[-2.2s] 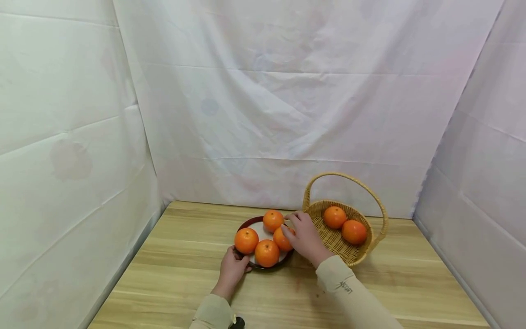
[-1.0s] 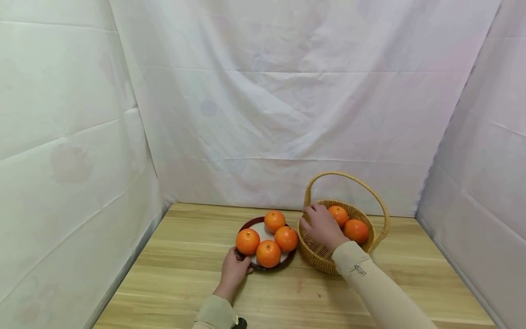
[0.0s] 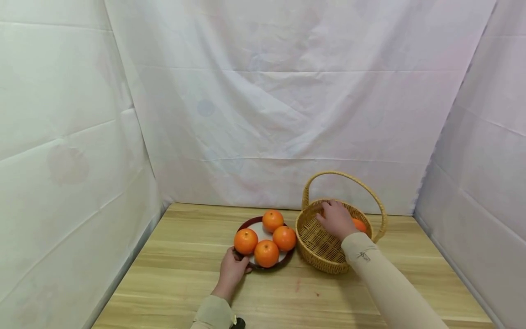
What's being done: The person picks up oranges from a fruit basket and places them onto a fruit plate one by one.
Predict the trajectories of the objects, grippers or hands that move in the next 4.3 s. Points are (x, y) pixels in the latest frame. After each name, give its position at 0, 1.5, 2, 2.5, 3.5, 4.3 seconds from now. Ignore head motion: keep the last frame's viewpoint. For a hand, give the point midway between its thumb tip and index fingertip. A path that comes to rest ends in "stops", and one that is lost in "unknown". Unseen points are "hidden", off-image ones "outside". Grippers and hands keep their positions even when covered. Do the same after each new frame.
orange: (357, 228) hidden hidden (346, 233) (335, 227) (323, 220)
right hand: (320, 212) (345, 232) (347, 235) (345, 236) (332, 230) (319, 221)

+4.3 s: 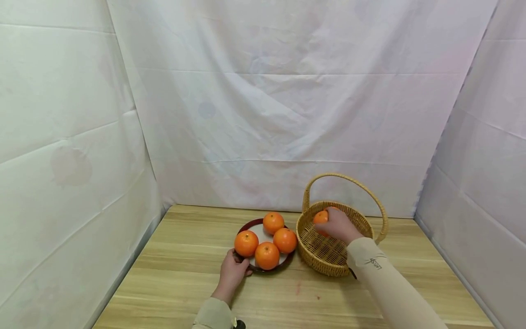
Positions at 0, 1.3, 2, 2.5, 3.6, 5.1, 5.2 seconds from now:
orange: (324, 222) (309, 220) (299, 218) (295, 217) (273, 218) (259, 221) (258, 221)
right hand: (320, 223) (306, 216) (297, 213) (291, 214) (270, 215) (255, 220) (255, 219)

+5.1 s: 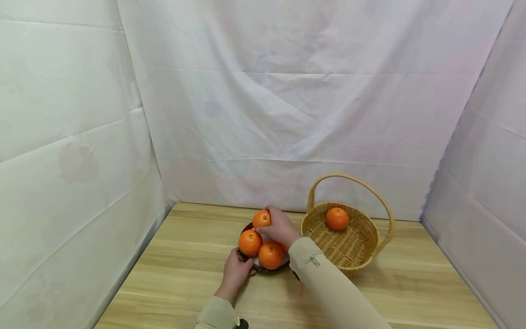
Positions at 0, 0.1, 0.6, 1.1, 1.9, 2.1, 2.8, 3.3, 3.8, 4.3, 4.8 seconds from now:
right hand: (260, 219) (260, 219) (258, 217) (256, 216) (252, 216) (250, 216) stops

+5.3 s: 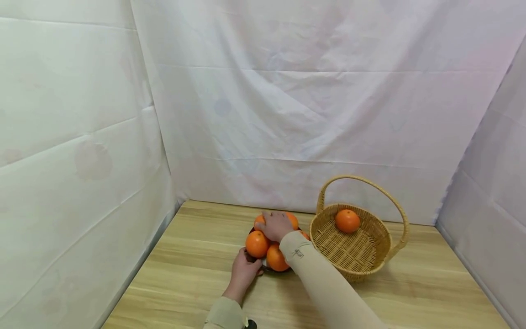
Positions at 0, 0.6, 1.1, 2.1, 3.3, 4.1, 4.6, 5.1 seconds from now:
right hand: (259, 218) (266, 213) (276, 212) (287, 215) (299, 210) (318, 210) (327, 208) (336, 208)

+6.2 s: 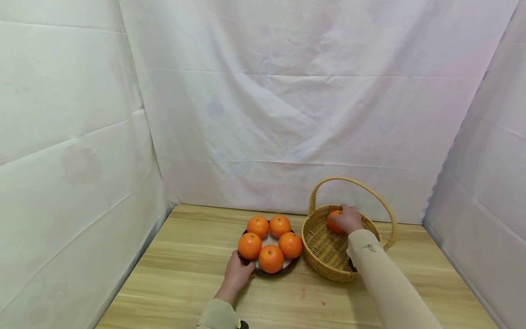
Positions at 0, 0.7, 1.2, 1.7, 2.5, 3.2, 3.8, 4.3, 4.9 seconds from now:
orange: (338, 222) (338, 222) (335, 222) (334, 223) (333, 223) (333, 219) (333, 220) (334, 219) (327, 218)

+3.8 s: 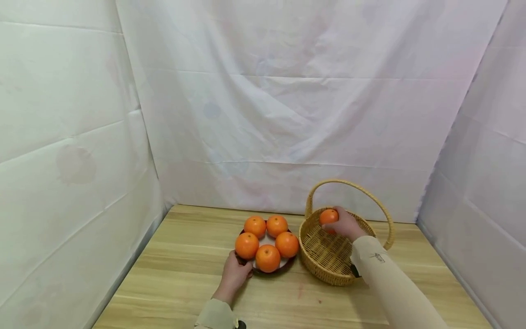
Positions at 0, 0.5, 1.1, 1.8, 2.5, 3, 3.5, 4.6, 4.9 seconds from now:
orange: (330, 219) (330, 218) (323, 218) (315, 221) (303, 220) (296, 219) (293, 219) (276, 223) (272, 225)
right hand: (329, 218) (328, 217) (323, 215) (314, 219) (302, 217) (295, 217) (291, 217) (273, 220) (269, 222)

